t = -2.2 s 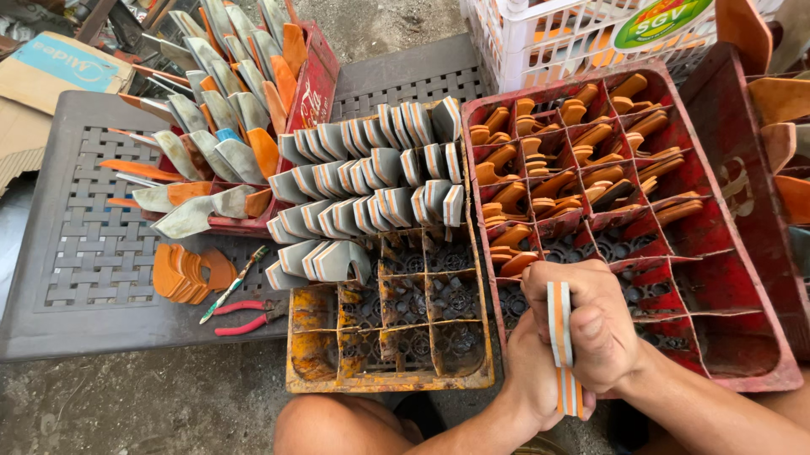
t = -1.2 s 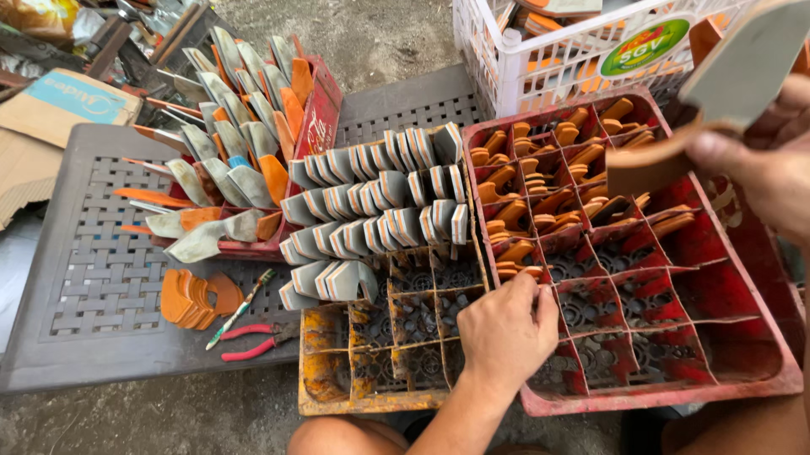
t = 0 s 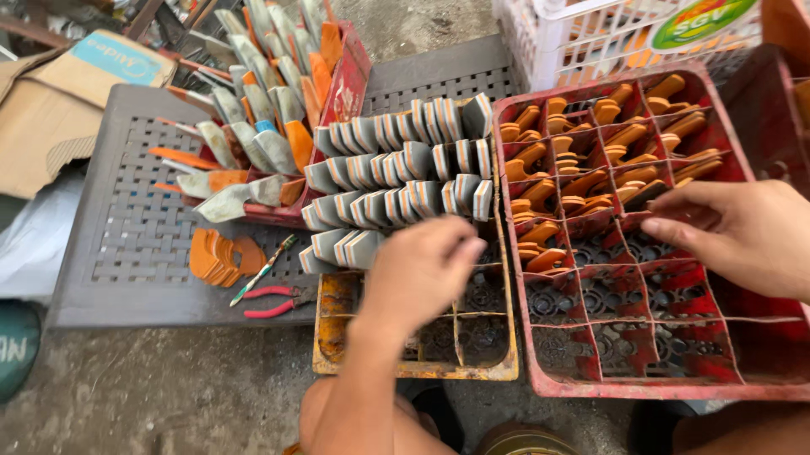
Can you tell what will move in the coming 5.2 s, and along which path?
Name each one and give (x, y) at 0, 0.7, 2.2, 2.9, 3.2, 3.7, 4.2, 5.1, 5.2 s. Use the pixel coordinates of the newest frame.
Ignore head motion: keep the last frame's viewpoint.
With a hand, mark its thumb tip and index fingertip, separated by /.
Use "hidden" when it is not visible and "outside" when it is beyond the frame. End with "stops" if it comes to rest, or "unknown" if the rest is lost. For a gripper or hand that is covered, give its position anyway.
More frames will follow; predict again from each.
layered gray knife-shaped blank: (381, 244) (376, 244) (541, 245) (537, 244) (536, 244) (536, 248) (535, 251) (543, 256) (543, 259)
curved orange handle piece: hidden hidden hidden (735, 209) (735, 209) (735, 219) (601, 294) (573, 302) (571, 302)
left hand: (477, 246)/(468, 241) (374, 273)/(373, 227) (548, 274)/(547, 249) (543, 274)/(547, 247) (545, 275)/(546, 248) (544, 275)/(545, 251) (543, 285)/(552, 262) (548, 288)/(550, 259) (550, 288)/(552, 257)
right hand: (653, 228)/(663, 213) (645, 249)/(660, 229) (783, 223)/(780, 214) (762, 245)/(766, 210) (755, 236)/(770, 226) (749, 213)/(766, 214) (635, 250)/(642, 251) (569, 271)/(560, 255) (567, 272)/(559, 257)

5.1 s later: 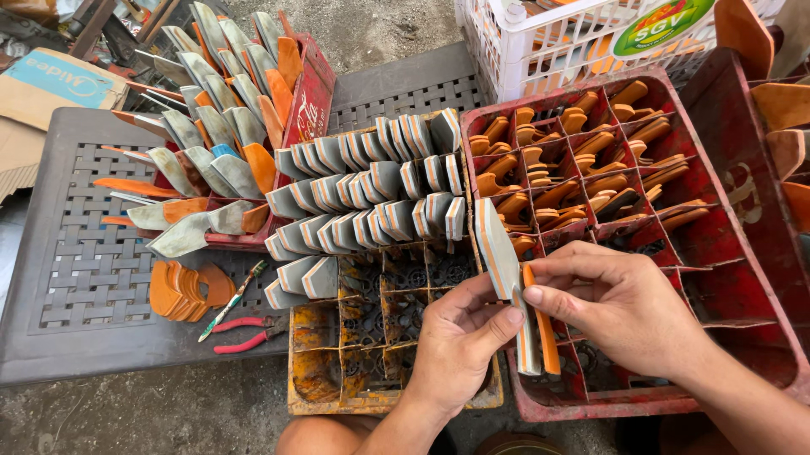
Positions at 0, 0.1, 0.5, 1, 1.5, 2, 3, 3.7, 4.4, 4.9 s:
layered gray knife-shaped blank: (509, 278) (510, 281) (511, 279) (512, 281) (492, 268) (492, 270) (554, 265) (531, 260) (488, 298) (490, 321)
curved orange handle piece: (543, 322) (542, 322) (537, 324) (533, 325) (518, 311) (518, 315) (554, 339) (524, 314) (502, 337) (499, 345)
left hand: (517, 311)/(517, 279) (518, 312)/(518, 278) (518, 314)/(515, 274) (521, 313)/(520, 272) (518, 309)/(511, 263) (515, 308)/(489, 248) (548, 365)/(565, 361) (534, 349)/(516, 280) (521, 358)/(498, 346) (508, 369)/(472, 360)
right hand: (536, 292)/(526, 275) (534, 293)/(525, 276) (533, 296)/(522, 278) (533, 297)/(525, 279) (520, 383)/(507, 255) (522, 366)/(507, 270) (593, 309)/(566, 277) (540, 307)/(569, 297) (528, 323)/(502, 301) (516, 331)/(514, 315)

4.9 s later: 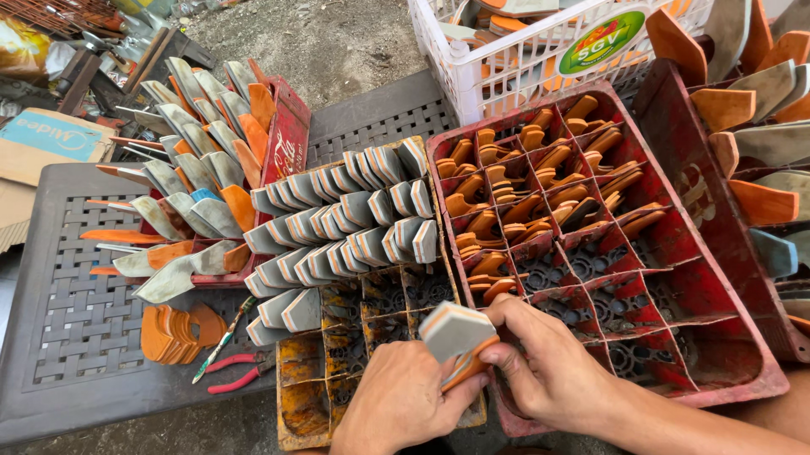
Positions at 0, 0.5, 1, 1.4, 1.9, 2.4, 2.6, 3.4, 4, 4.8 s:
layered gray knife-shaped blank: (461, 341) (647, 148) (706, 172) (699, 177) (690, 165) (686, 164) (681, 187) (584, 205) (612, 248) (622, 258)
curved orange handle piece: (471, 364) (608, 219) (697, 213) (693, 216) (684, 216) (680, 218) (678, 226) (618, 224) hidden hidden
curved orange handle piece: hidden hidden hidden hidden hidden hidden hidden hidden (639, 214) (562, 304)
left hand: (482, 387)/(448, 381) (426, 320)/(396, 312) (307, 321)/(280, 289) (307, 336)/(290, 290) (310, 335)/(290, 285) (311, 336)/(294, 284) (308, 338)/(292, 289) (531, 373)/(513, 331) (536, 400)/(526, 376) (523, 319)/(517, 285)
right hand: (482, 350)/(480, 335) (666, 192)/(659, 177) (698, 173)/(694, 139) (685, 175)/(680, 143) (670, 179)/(667, 143) (668, 186)/(664, 148) (664, 188)/(657, 151) (588, 249)/(592, 219) (660, 257)/(659, 240) (592, 281)/(567, 254)

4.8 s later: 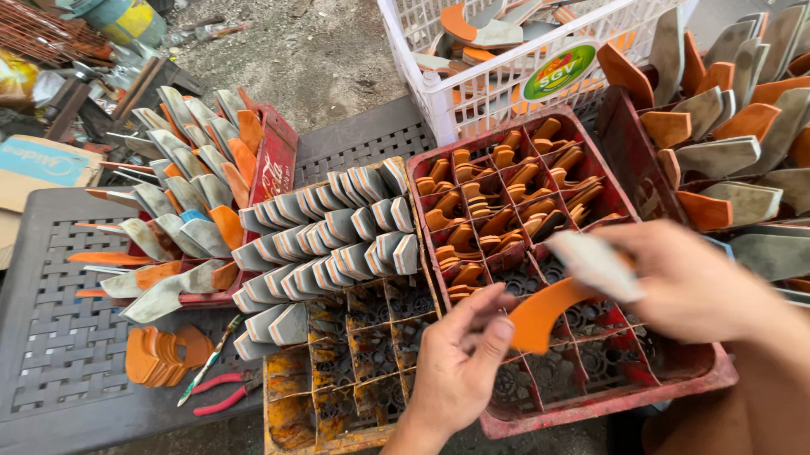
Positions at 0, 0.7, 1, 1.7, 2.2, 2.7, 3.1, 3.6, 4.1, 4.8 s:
layered gray knife-shaped blank: (597, 265) (533, 264) (526, 255) (511, 296) (502, 292) (493, 285) (474, 292) (476, 297) (528, 316) (516, 271)
curved orange handle piece: (544, 310) (467, 316) (461, 316) (470, 324) (476, 322) (480, 314) (472, 329) (474, 334) (487, 326) (495, 324)
left hand: (508, 325)/(502, 293) (466, 323)/(476, 313) (471, 330)/(467, 307) (479, 337)/(470, 313) (481, 333)/(482, 311) (491, 338)/(494, 304) (481, 337)/(491, 314) (484, 346)/(494, 325) (505, 354)/(497, 315) (503, 345)/(504, 329)
right hand: (571, 287)/(547, 262) (531, 276)/(511, 260) (515, 283)/(495, 251) (490, 313)/(478, 299) (487, 315)/(479, 297) (486, 306)/(479, 279) (482, 394)/(465, 264) (483, 388)/(464, 269) (490, 330)/(482, 298) (506, 294)/(493, 282)

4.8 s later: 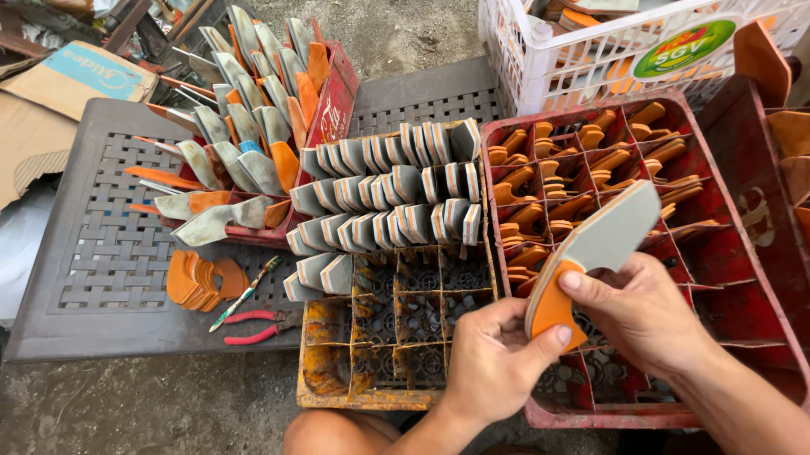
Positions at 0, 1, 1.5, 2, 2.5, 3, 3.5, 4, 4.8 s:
layered gray knife-shaped blank: (589, 255) (547, 257) (538, 253) (540, 252) (518, 251) (539, 255) (586, 244) (561, 264) (543, 297)
curved orange handle piece: hidden hidden hidden hidden hidden hidden (576, 311) (562, 319) (549, 328)
curved orange handle piece: (554, 307) (543, 309) (537, 301) (533, 301) (523, 297) (538, 310) hidden hidden hidden
left hand: (567, 330)/(564, 313) (580, 348)/(555, 303) (574, 339)/(545, 288) (568, 339)/(534, 287) (553, 327)/(527, 280) (571, 346)/(538, 293) (579, 362)/(554, 320) (572, 356)/(541, 370) (558, 350)/(529, 369)
right hand: (571, 278)/(553, 265) (570, 283)/(578, 274) (578, 276)/(568, 267) (582, 274)/(586, 272) (563, 329)/(554, 314) (582, 308)/(556, 265) (623, 276)/(565, 257) (584, 273)/(546, 259) (562, 302)/(539, 284)

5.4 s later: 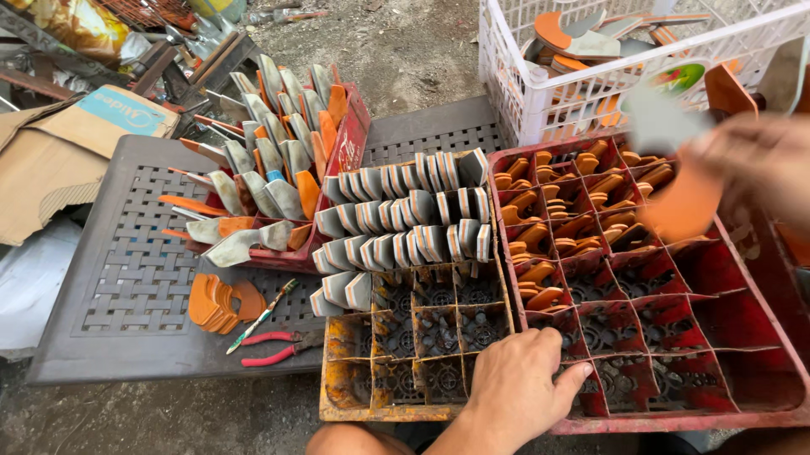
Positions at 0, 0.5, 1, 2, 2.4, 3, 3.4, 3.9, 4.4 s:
layered gray knife-shaped blank: (671, 145) (602, 19) stops
curved orange handle piece: (681, 206) (630, 26) stops
layered gray knife-shaped blank: (358, 292) (358, 292) (358, 292) (580, 378) (614, 227) (577, 219) (590, 214) stops
dark brown curved handle piece: hidden hidden hidden hidden hidden hidden (678, 201) (691, 193) (710, 225)
left hand: (593, 368)/(551, 364) (565, 365)/(553, 359) (319, 310)/(301, 281) (628, 424)/(592, 315) (616, 259)/(620, 234) (582, 240)/(594, 235) (595, 235)/(602, 230) (589, 225)/(598, 228) (591, 223)/(599, 232)
right hand: (695, 147)/(689, 159) (641, 312)/(658, 317) (681, 350)/(684, 327) (597, 421)/(584, 324) (655, 251)/(637, 205) (675, 228)/(646, 221) (698, 183)/(693, 173) (722, 169)/(722, 167) (703, 192)/(683, 197)

